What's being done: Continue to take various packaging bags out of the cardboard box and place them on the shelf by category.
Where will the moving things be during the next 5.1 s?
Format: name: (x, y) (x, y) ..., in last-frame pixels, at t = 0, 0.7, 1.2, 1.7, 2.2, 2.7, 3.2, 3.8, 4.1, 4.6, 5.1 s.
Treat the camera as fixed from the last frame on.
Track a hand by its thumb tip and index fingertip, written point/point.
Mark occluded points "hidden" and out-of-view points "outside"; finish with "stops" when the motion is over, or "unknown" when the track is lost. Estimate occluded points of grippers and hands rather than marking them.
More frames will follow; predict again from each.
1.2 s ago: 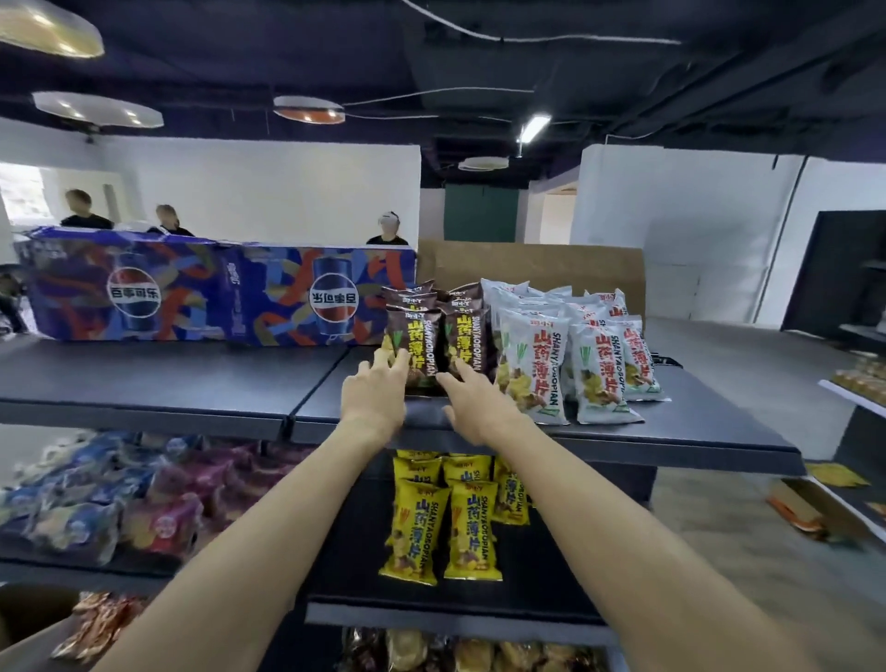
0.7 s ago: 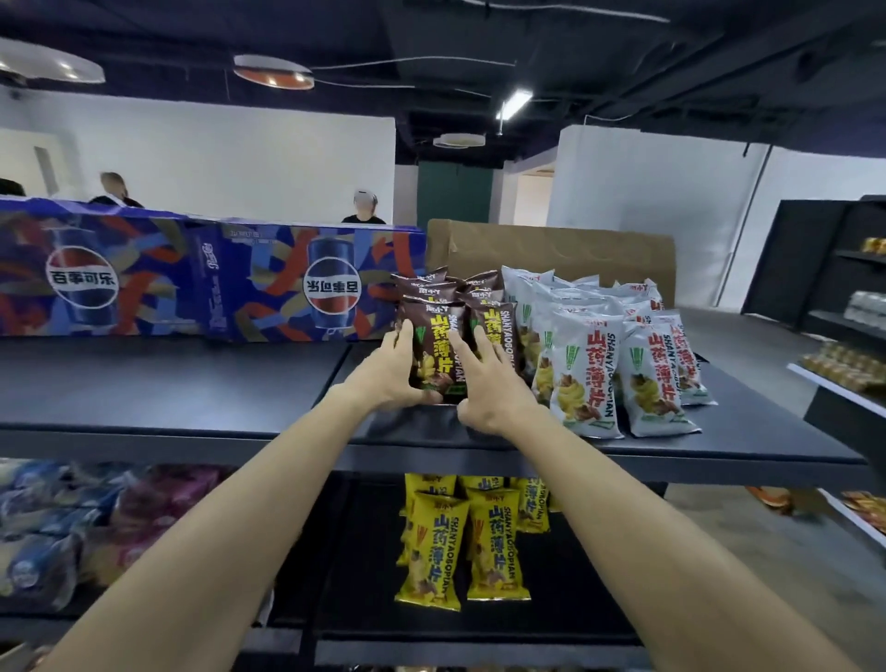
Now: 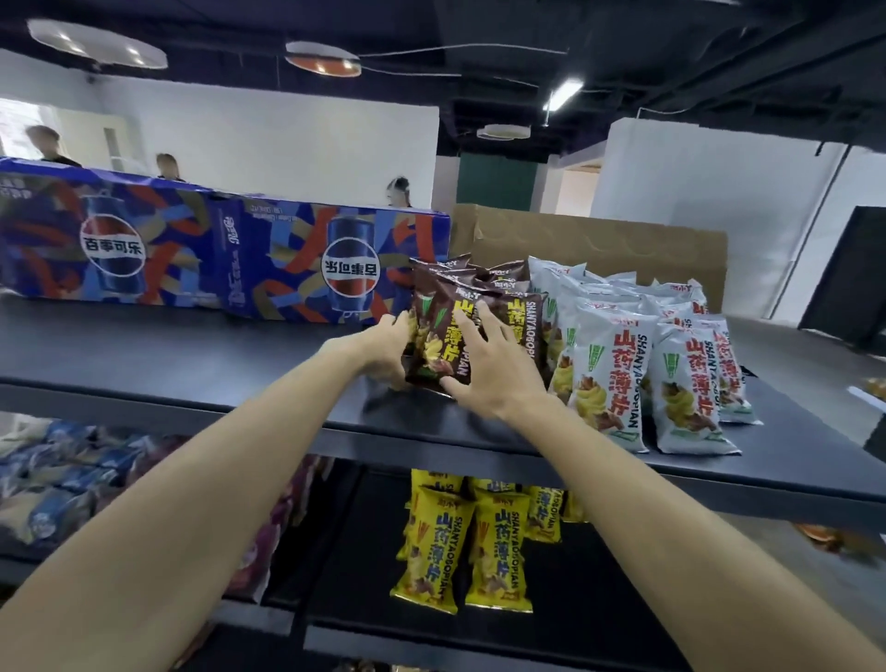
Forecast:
brown yam chip bag: (446, 335) (468, 336) (466, 335) (451, 330) stops
left hand: (410, 388)/(402, 311) (440, 355)/(438, 279) (422, 350)/(423, 292) (486, 424)/(461, 372) (482, 621)/(476, 542) (422, 613)/(451, 534) (434, 575)/(444, 500) (430, 587)/(438, 520) (455, 605)/(480, 540) (589, 563)/(595, 513) (584, 556)/(557, 511)
right hand: (443, 377)/(460, 308) (439, 373)/(462, 291) (449, 380)/(465, 302) (515, 458)/(511, 410) (589, 615)/(583, 534) (529, 626)/(522, 558) (498, 583)/(492, 512) (537, 602)/(539, 543) (590, 581)/(589, 529) (588, 532)/(597, 488) (605, 518)/(590, 471)

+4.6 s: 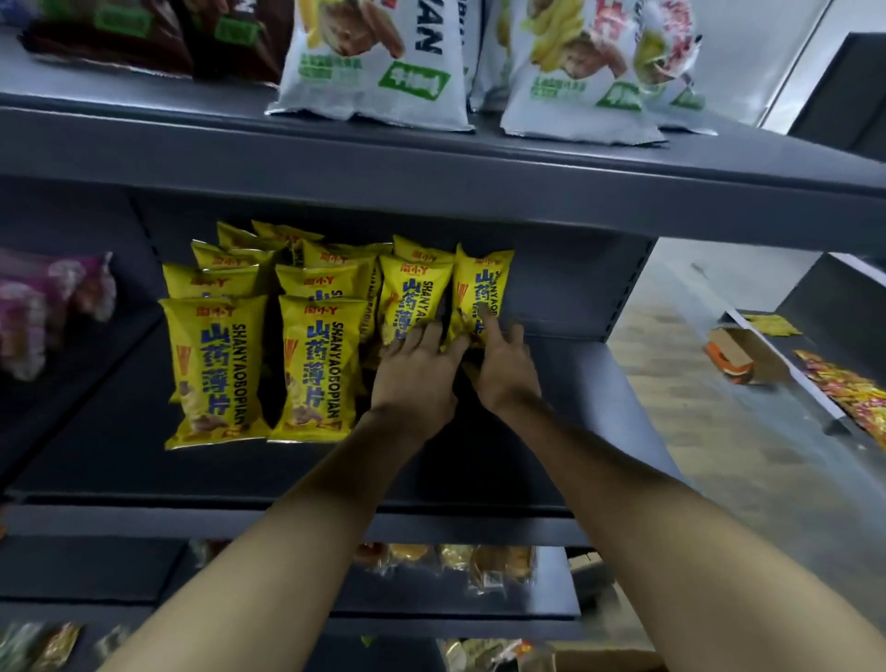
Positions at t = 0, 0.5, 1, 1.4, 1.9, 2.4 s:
yellow yam chip bag: (479, 294) (479, 294) (476, 295) (513, 302) (402, 340) (378, 354)
left hand: (450, 390)/(464, 328) (449, 384)/(420, 332) (447, 401)/(423, 342) (454, 412)/(428, 356) (372, 432)/(381, 368) (291, 479)/(320, 413)
right hand: (465, 359)/(481, 304) (491, 341)/(474, 284) (477, 335)/(468, 284) (508, 347)/(506, 305) (411, 403)/(397, 345) (393, 442)/(392, 358)

